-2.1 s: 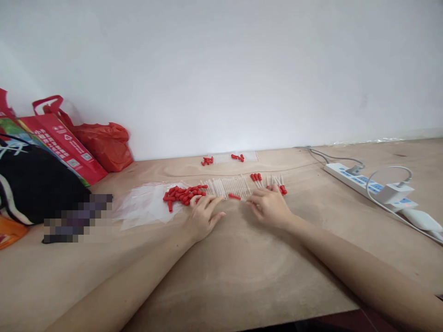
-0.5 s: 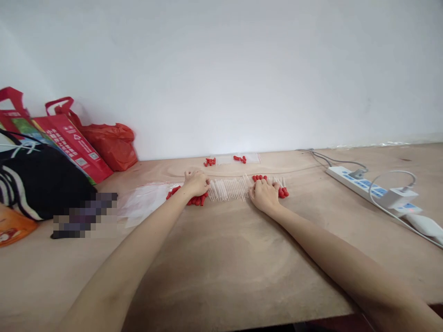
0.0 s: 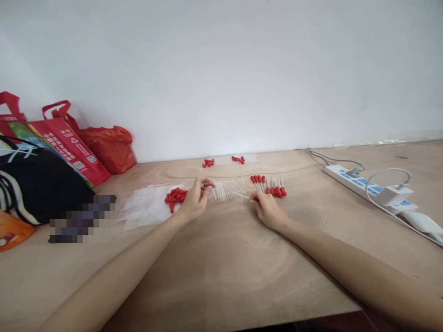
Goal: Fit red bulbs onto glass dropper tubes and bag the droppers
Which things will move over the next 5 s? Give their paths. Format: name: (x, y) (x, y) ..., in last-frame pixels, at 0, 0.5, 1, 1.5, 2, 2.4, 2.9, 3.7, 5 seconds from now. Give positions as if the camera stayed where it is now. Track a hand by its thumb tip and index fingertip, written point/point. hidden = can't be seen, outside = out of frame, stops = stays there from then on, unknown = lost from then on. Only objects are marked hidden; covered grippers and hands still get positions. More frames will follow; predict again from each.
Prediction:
red rubber bulb: (210, 185) (219, 209) (219, 208) (221, 218) (222, 220) (223, 220) (251, 171) hidden hidden
glass dropper tube: (244, 196) (237, 204) (233, 207) (233, 215) (233, 218) (232, 218) (260, 179) hidden hidden
left hand: (211, 187)/(211, 181) (217, 207)/(218, 195) (222, 209)/(225, 210) (225, 219)/(227, 221) (226, 221)/(228, 225) (225, 221)/(228, 224) (219, 213)/(221, 208) (216, 209)/(212, 209) (198, 195)/(198, 192)
right hand: (254, 200)/(251, 201) (246, 207)/(244, 210) (242, 212)/(239, 214) (244, 214)/(241, 216) (240, 218)/(240, 222) (238, 217)/(240, 225) (258, 182)/(261, 190) (247, 186)/(250, 188) (255, 202)/(246, 194)

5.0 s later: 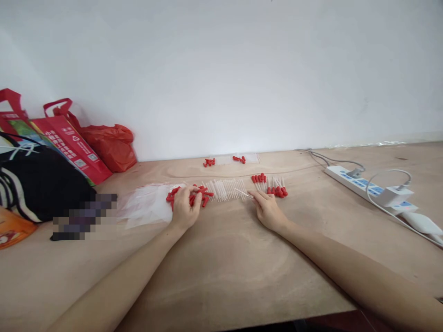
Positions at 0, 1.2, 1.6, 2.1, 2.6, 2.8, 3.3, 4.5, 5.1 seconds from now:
red rubber bulb: (193, 196) (223, 207) (225, 211) (226, 214) (226, 217) (226, 217) (226, 212) hidden hidden
glass dropper tube: (243, 193) (236, 208) (236, 211) (236, 213) (236, 215) (235, 216) (234, 212) hidden hidden
left hand: (200, 194)/(199, 192) (225, 210)/(229, 206) (227, 213)/(229, 215) (227, 215)/(229, 217) (229, 218)/(230, 219) (230, 218)/(230, 221) (229, 214)/(229, 215) (208, 202)/(207, 199) (215, 205)/(214, 201)
right hand: (256, 202)/(247, 194) (246, 211)/(243, 212) (246, 213)/(242, 215) (248, 212)/(244, 216) (243, 215)/(245, 221) (240, 215)/(244, 222) (240, 214)/(240, 217) (245, 187)/(248, 190) (246, 189)/(244, 189)

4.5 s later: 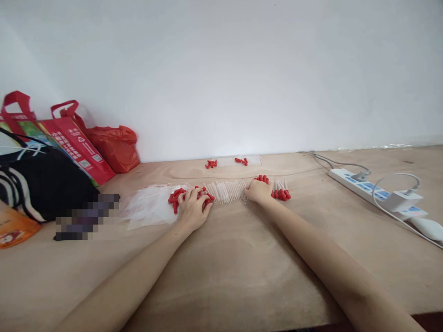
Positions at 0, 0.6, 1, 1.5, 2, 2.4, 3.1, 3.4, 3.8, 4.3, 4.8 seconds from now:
red rubber bulb: (208, 200) (215, 204) (224, 211) (225, 211) (228, 217) (229, 220) (230, 222) (230, 214) (231, 219) (232, 212) hidden
glass dropper tube: hidden (243, 184) (241, 209) (238, 210) (238, 216) (240, 219) (235, 219) (241, 214) (239, 218) (243, 213) hidden
left hand: (210, 203)/(209, 200) (217, 207)/(216, 203) (228, 215)/(223, 214) (229, 215)/(232, 208) (231, 218)/(235, 220) (233, 222)/(235, 223) (236, 226)/(234, 229) (231, 218)/(231, 211) (231, 220)/(234, 221) (228, 216)/(230, 204) (225, 217)/(227, 215)
right hand: (248, 189)/(251, 192) (249, 191)/(247, 191) (254, 214)/(242, 209) (249, 216)/(239, 211) (250, 217)/(239, 215) (249, 219)/(242, 220) (236, 220)/(241, 229) (246, 215)/(247, 217) (244, 218)/(244, 222) (249, 216)/(248, 217) (270, 186)/(271, 182)

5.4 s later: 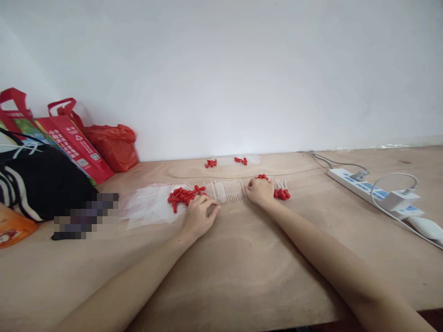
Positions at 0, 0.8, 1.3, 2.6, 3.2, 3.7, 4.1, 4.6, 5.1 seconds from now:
red rubber bulb: hidden (214, 204) (226, 212) (229, 221) (230, 218) (253, 178) (252, 180) (248, 180) (248, 180)
glass dropper tube: hidden (243, 187) (240, 210) (239, 220) (237, 219) (258, 186) hidden hidden hidden
left hand: (217, 207)/(217, 206) (213, 206)/(212, 205) (227, 214)/(229, 216) (232, 223)/(233, 227) (232, 221)/(234, 224) (223, 214)/(226, 206) (223, 215)/(225, 214) (195, 182)/(191, 182) (197, 178)/(193, 182)
right hand: (248, 187)/(250, 189) (249, 192)/(247, 193) (250, 213)/(243, 212) (247, 219)/(243, 223) (241, 220)/(240, 225) (259, 187)/(257, 185) (257, 187)/(257, 186) (241, 188)/(245, 191) (241, 187)/(243, 190)

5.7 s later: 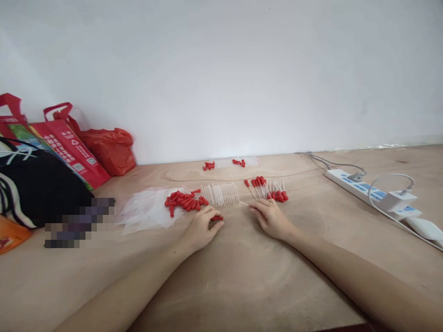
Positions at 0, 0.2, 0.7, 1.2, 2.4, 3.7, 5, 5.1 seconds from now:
red rubber bulb: (217, 218) (219, 217) (224, 218) (225, 223) (226, 222) hidden hidden hidden
glass dropper tube: (246, 205) (238, 214) (234, 217) (235, 221) (234, 222) hidden hidden hidden
red rubber bulb: hidden hidden hidden hidden hidden (196, 184) (223, 215) (224, 216)
left hand: (220, 221)/(223, 220) (221, 218)/(223, 211) (224, 219)/(228, 221) (227, 224)/(231, 227) (229, 225)/(231, 227) (200, 189)/(200, 189) (224, 219)/(229, 214) (225, 219)/(231, 217)
right hand: (254, 211)/(247, 210) (247, 217)/(242, 217) (243, 220)/(238, 220) (243, 220)/(235, 221) (238, 224)/(238, 229) (238, 192)/(241, 196) (247, 215)/(243, 215) (245, 218)/(241, 217)

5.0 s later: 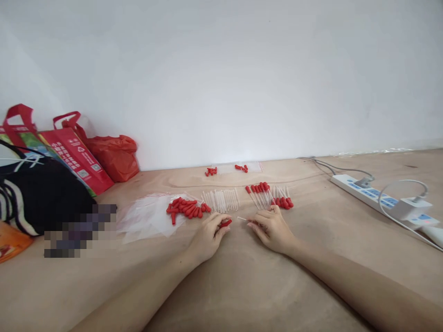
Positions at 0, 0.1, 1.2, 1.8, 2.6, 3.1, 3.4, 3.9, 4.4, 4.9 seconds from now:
red rubber bulb: (226, 222) (227, 224) (230, 233) (229, 229) (256, 188) hidden hidden hidden hidden hidden
glass dropper tube: (244, 219) (241, 221) (240, 232) (237, 229) hidden hidden hidden hidden hidden hidden
red rubber bulb: hidden hidden hidden hidden hidden (206, 209) (207, 210) (222, 220) (229, 224) (229, 227)
glass dropper tube: hidden hidden hidden hidden hidden hidden hidden (243, 198) (242, 222) (239, 227)
left hand: (227, 227)/(232, 222) (228, 227)/(235, 225) (232, 233)/(235, 238) (231, 231)/(234, 235) (223, 227)/(225, 227) (210, 210)/(208, 206) (209, 210)/(211, 208) (226, 226)/(225, 227) (229, 226)/(234, 223) (232, 229)/(235, 230)
right hand: (251, 223)/(247, 223) (250, 226)/(245, 225) (246, 231)/(244, 234) (241, 229)/(241, 234) (258, 192)/(260, 195) (240, 194)/(243, 198) (236, 195)/(240, 198) (248, 203)/(245, 202) (251, 225)/(244, 225) (249, 229)/(241, 227)

